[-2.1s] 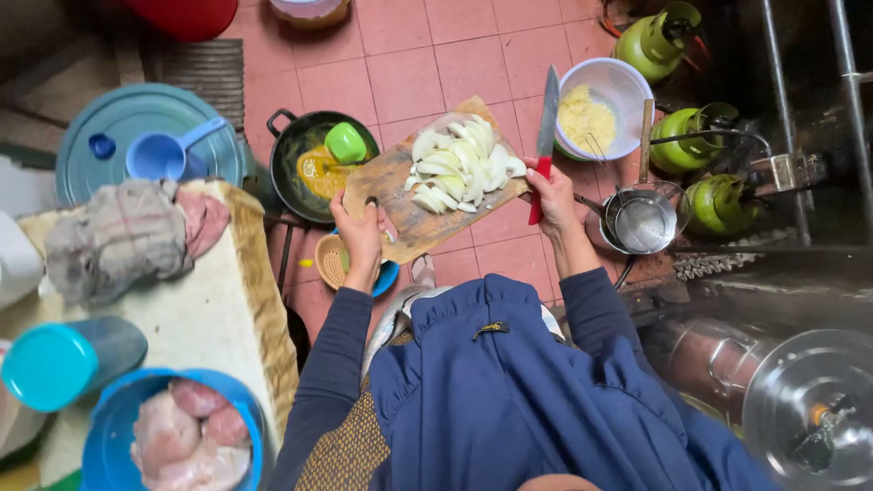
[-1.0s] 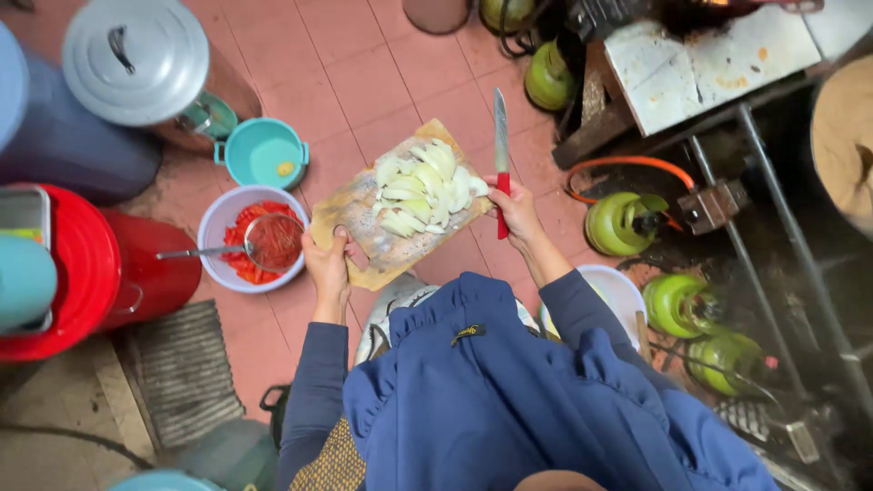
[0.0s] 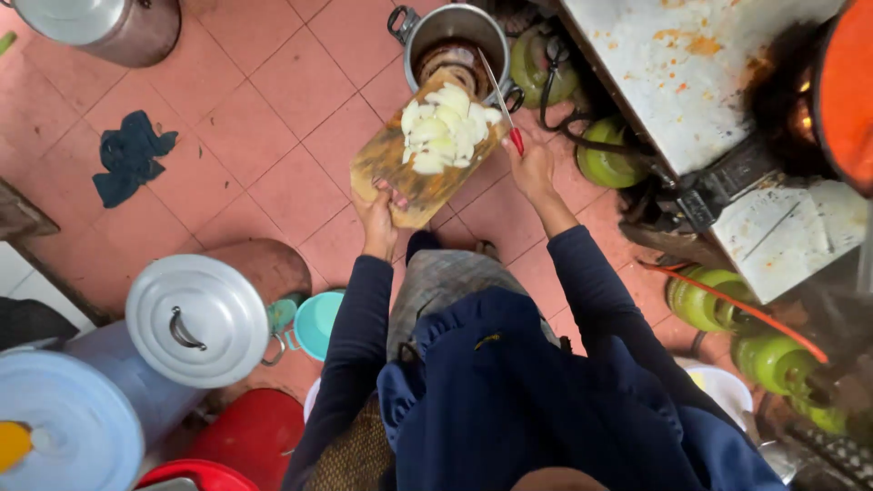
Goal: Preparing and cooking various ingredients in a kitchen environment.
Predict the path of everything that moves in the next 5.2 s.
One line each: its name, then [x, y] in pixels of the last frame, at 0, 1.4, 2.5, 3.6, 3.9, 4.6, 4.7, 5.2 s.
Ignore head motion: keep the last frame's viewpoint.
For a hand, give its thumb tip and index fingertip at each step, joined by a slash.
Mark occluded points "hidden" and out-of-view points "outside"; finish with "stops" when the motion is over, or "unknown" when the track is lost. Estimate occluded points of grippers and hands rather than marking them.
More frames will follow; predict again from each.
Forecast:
wooden cutting board: [426, 153] [386, 56] [618, 84] [680, 36] stops
red-handled knife: [503, 106] [446, 63] [638, 96] [699, 44] stops
pile of sliced onions: [446, 130] [469, 67] stops
left hand: [392, 190]/[372, 172] [363, 78]/[345, 63] [572, 101]/[568, 89] [657, 120]/[662, 98] [689, 166]/[703, 152] [668, 231]/[661, 202] [668, 230]/[656, 208] [686, 219]/[681, 202]
right hand: [505, 145]/[511, 134] [452, 79]/[461, 71] [850, 248]/outside [869, 261]/[850, 279] [826, 205]/[810, 224] outside outside outside

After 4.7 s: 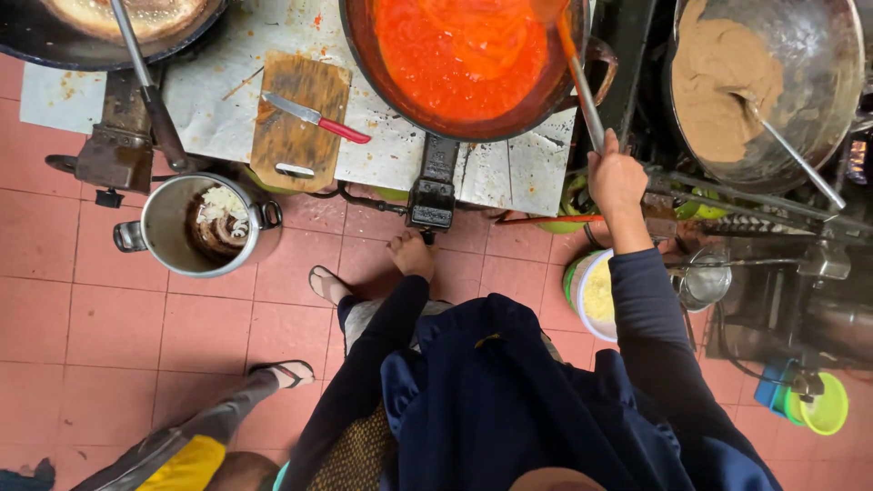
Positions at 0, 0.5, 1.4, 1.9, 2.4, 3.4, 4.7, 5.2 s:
long metal ladle: [581, 82] [492, 69] [573, 80] [613, 42] outside [512, 29] [461, 86] [526, 92]
left hand: [434, 243]/[414, 234] [424, 242]/[413, 230] [392, 236]/[388, 222] [386, 235]/[382, 220] [429, 219]/[421, 207] [418, 213]/[413, 198] [346, 244]/[343, 229] [363, 255]/[359, 239]
right hand: [593, 155]/[614, 127] [510, 129]/[504, 119] [611, 142]/[621, 114] [664, 69]/[671, 76] [618, 7]/outside [584, 78]/[575, 52] [487, 161]/[500, 140] [544, 175]/[559, 149]

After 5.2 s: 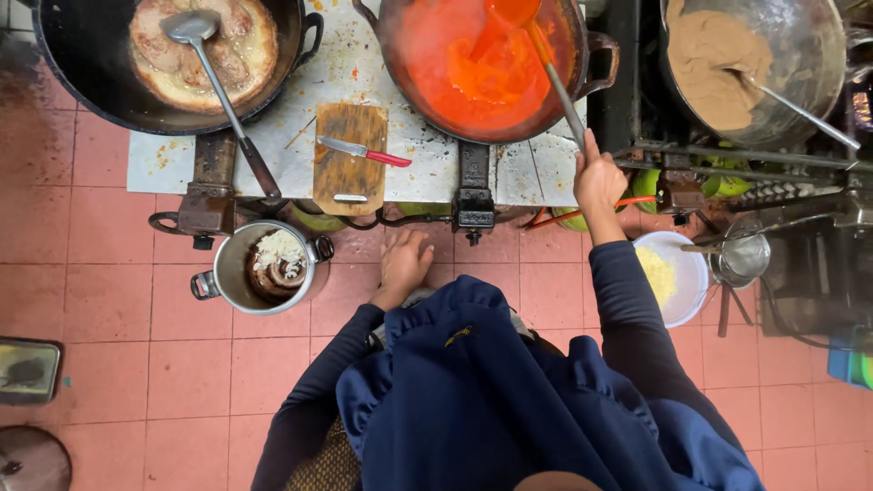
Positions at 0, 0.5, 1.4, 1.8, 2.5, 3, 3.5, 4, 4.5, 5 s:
long metal ladle: [557, 82] [538, 114] [542, 102] [515, 113] [485, 128] stops
black-handled metal spatula: [226, 105] [226, 105] [226, 105] [226, 105] [224, 84] [260, 53] [252, 45] [245, 67] [244, 81] [232, 4]
left hand: [431, 249]/[425, 236] [447, 263]/[440, 252] [464, 275]/[455, 262] [418, 275]/[407, 264] [257, 289]/[246, 278] [257, 264]/[248, 254] [266, 244]/[255, 234] [269, 241]/[260, 231] [264, 247]/[255, 237] [252, 247]/[241, 238]
right hand: [578, 156]/[588, 130] [551, 150]/[556, 132] [579, 155]/[575, 134] [561, 146]/[561, 141] [284, 160]/[269, 115] [326, 95]/[344, 82] [316, 65]/[332, 60] [328, 91]/[328, 67] [317, 105]/[317, 79] [293, 34]/[305, 13]

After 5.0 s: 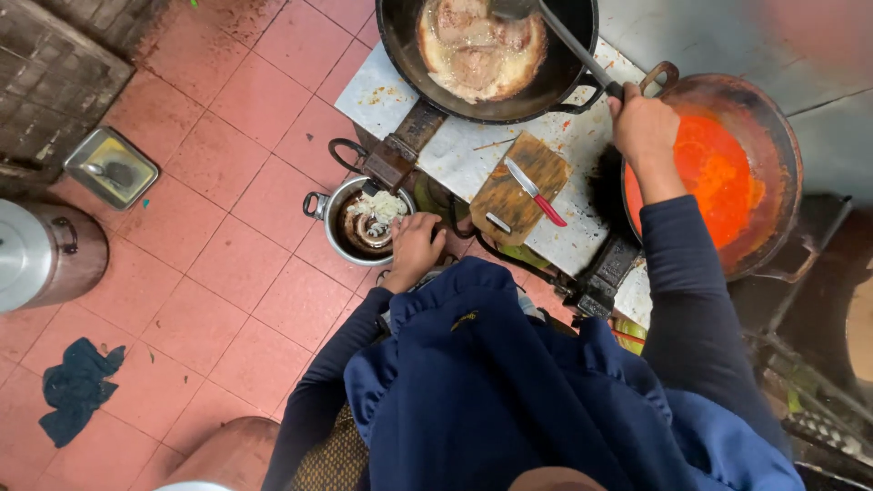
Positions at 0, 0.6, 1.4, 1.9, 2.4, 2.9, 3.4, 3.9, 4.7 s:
black-handled metal spatula: [574, 46] [548, 32] [513, 50] [498, 85] [520, 131] [485, 109] [481, 69] outside [576, 41]
piece of meat: [460, 19] [463, 5] [436, 28] [422, 44] [429, 59] [431, 38] [447, 18] [457, 13] [457, 13]
piece of meat: [511, 31] [511, 31] [511, 31] [511, 31] [511, 31] [511, 31] [511, 31] [511, 31] [521, 16]
left hand: [442, 233]/[437, 219] [440, 233]/[434, 221] [439, 237]/[434, 224] [438, 236]/[433, 223] [434, 238]/[429, 224] [434, 241]/[429, 227] [431, 242]/[425, 228] [415, 239]/[408, 227] [441, 230]/[435, 217]
right hand: [608, 100]/[625, 88] [575, 71]/[583, 77] [556, 117]/[571, 93] [549, 151]/[563, 123] [572, 188]/[582, 162] [543, 167]/[540, 140] [522, 124]/[533, 95] [533, 50]/[552, 26] [601, 91]/[616, 85]

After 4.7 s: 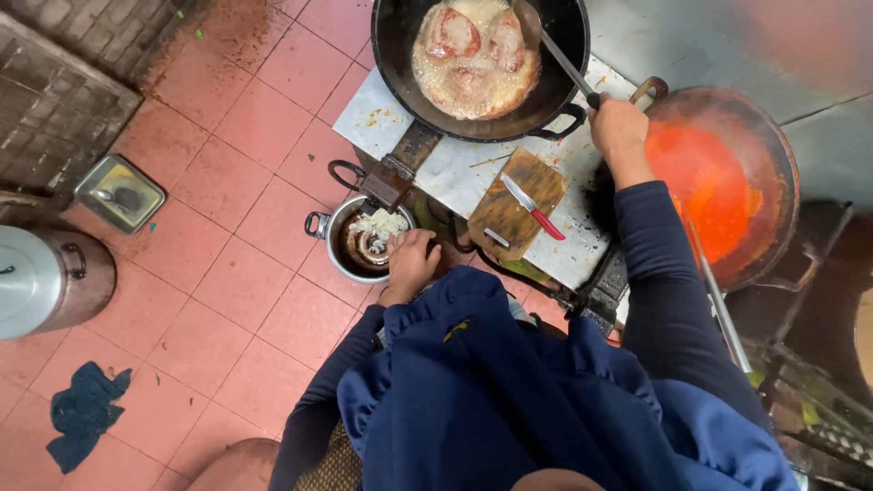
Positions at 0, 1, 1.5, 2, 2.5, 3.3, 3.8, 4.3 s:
black-handled metal spatula: [563, 61] [583, 67] [480, 81] [490, 60] [568, 94] [515, 130] [491, 125] [482, 136]
piece of meat: [468, 82] [468, 82] [468, 82] [468, 82] [468, 82] [463, 88] [429, 86] [425, 91]
piece of meat: [506, 41] [491, 52] [491, 52] [491, 52] [491, 52] [491, 52] [491, 52] hidden
left hand: [438, 247]/[431, 235] [435, 248]/[429, 235] [426, 251]/[420, 238] [413, 253]/[407, 240] [416, 255]/[410, 241] [415, 265]/[412, 253] [416, 277]/[415, 262] [415, 289]/[417, 277]
right hand: [591, 108]/[606, 102] [616, 127]/[636, 115] [519, 137]/[521, 103] [527, 113]/[540, 93] [616, 86]/[639, 80] [547, 171]/[552, 167] [535, 186]/[543, 168] [532, 195]/[532, 185]

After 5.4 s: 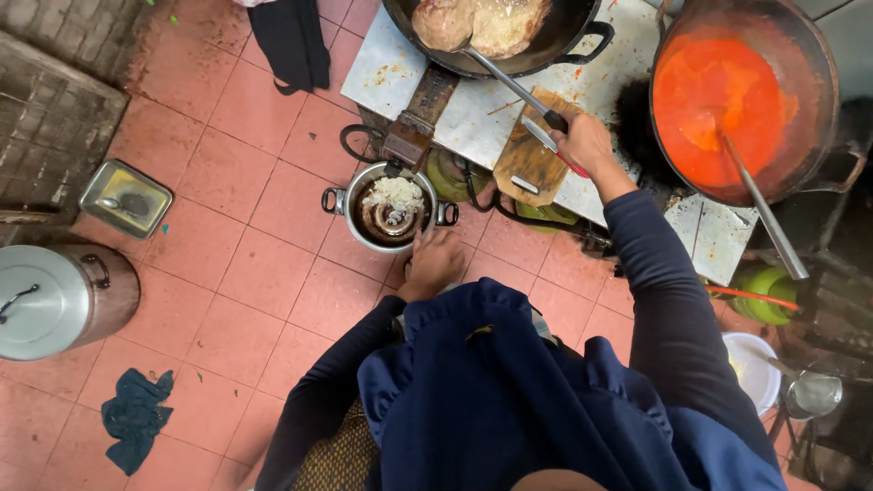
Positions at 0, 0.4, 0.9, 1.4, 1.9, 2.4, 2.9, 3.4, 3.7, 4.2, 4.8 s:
black-handled metal spatula: [507, 80] [518, 111] [480, 268] [423, 252] [415, 237] [450, 217] [541, 59] [513, 35] [513, 21] [501, 33] [497, 43]
piece of meat: [443, 20] [429, 107] [415, 198] [397, 216] [381, 197] stops
left hand: [461, 252]/[459, 241] [463, 279]/[460, 266] [462, 351]/[459, 338] [394, 346]/[390, 331] [370, 321]/[366, 313] [391, 287]/[389, 274] [439, 237]/[437, 225] [438, 228]/[433, 215] [440, 230]/[435, 216] [443, 226]/[437, 213] [444, 221]/[439, 210]
right hand: [550, 133]/[556, 122] [561, 178]/[566, 161] [530, 323]/[532, 301] [448, 288]/[451, 282] [440, 273]/[445, 269] [494, 290]/[501, 277] [592, 87]/[600, 76] [550, 89]/[558, 79] [561, 75]/[560, 57] [546, 96]/[552, 71] [539, 100]/[542, 83]

